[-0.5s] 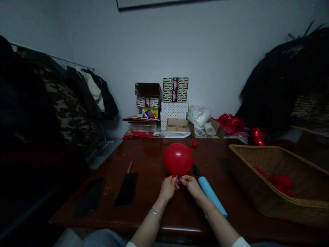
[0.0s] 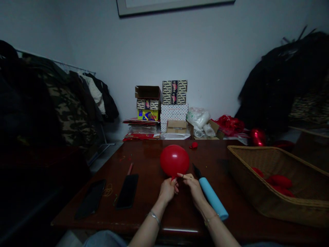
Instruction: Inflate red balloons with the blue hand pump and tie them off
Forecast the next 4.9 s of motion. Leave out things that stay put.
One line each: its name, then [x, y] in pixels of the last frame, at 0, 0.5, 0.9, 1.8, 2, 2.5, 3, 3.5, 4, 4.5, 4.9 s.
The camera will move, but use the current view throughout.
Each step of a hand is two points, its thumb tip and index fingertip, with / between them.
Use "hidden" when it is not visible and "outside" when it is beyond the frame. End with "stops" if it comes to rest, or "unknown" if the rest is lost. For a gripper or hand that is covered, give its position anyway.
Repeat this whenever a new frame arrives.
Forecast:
inflated red balloon: [175, 161] [174, 160] [184, 174] [178, 182] [178, 183] [178, 187] [173, 194] [170, 201] [173, 198] [175, 199] [179, 202]
black elastic hair tie: [178, 178] [178, 181] [172, 175] [174, 178] [175, 178] [171, 178] [167, 179] [167, 184] [169, 183] [167, 181] [172, 190]
left hand: [176, 178]/[177, 185] [177, 180]/[177, 191] [163, 172]/[162, 174] [169, 183]/[175, 181] [170, 183]/[176, 182] [171, 187]/[174, 186] [165, 178]/[166, 177] [152, 180]/[158, 196] [175, 191]/[175, 175] [170, 185]/[172, 188] [175, 193]/[177, 200]
right hand: [182, 177]/[180, 174] [177, 177]/[179, 161] [172, 177]/[170, 167] [177, 180]/[172, 184] [178, 181]/[171, 184] [174, 184]/[169, 188] [174, 187]/[168, 191] [174, 184]/[171, 183] [172, 185]/[166, 184] [177, 185]/[174, 170] [175, 185]/[169, 185]

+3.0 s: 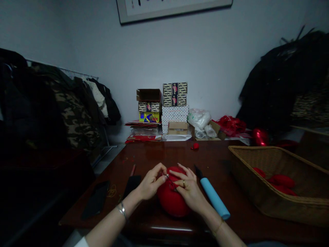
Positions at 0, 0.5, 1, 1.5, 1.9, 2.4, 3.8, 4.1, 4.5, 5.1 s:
inflated red balloon: [175, 193] [172, 200] [174, 196] [177, 198] [180, 200] [179, 202] [176, 210] [178, 206] [173, 206] [169, 203]
black elastic hair tie: [169, 178] [169, 183] [171, 183] [169, 180] [174, 189] [173, 186] [172, 179] [174, 173] [173, 182] [170, 185]
left hand: [167, 177]/[167, 177] [154, 179]/[160, 194] [177, 189]/[176, 174] [172, 185]/[174, 187] [176, 192]/[179, 199] [171, 186]/[173, 190] [168, 177]/[169, 179] [169, 181]/[172, 182] [170, 178]/[170, 179] [169, 185]/[171, 186]
right hand: [175, 186]/[170, 190] [176, 183]/[173, 183] [174, 185]/[169, 183] [179, 184]/[175, 170] [176, 184]/[171, 184] [181, 181]/[176, 174] [180, 185]/[181, 195] [177, 175]/[173, 166] [168, 184]/[170, 171] [167, 186]/[166, 189]

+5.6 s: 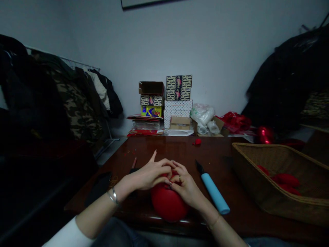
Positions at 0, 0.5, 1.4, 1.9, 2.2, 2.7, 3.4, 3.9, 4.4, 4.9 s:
inflated red balloon: [170, 197] [170, 197] [175, 194] [175, 204] [178, 202] [175, 201] [176, 195] [176, 192] [181, 171] [203, 160]
black elastic hair tie: [170, 183] [171, 180] [176, 178] [169, 174] [171, 172] hidden hidden [170, 170] [178, 164] hidden
left hand: [170, 180]/[171, 182] [169, 179]/[165, 185] [172, 179]/[177, 178] [164, 171]/[170, 169] [165, 172]/[171, 169] [167, 170]/[169, 167] [167, 170]/[170, 164] [166, 168]/[169, 164] [177, 162]/[179, 160] [205, 168]/[211, 167]
right hand: [168, 184]/[167, 188] [174, 180]/[171, 180] [179, 177]/[174, 166] [178, 181]/[178, 184] [176, 175]/[173, 170] [169, 178]/[164, 175] [168, 186]/[165, 184] [174, 174]/[173, 170] [180, 183]/[187, 157] [202, 174]/[214, 153]

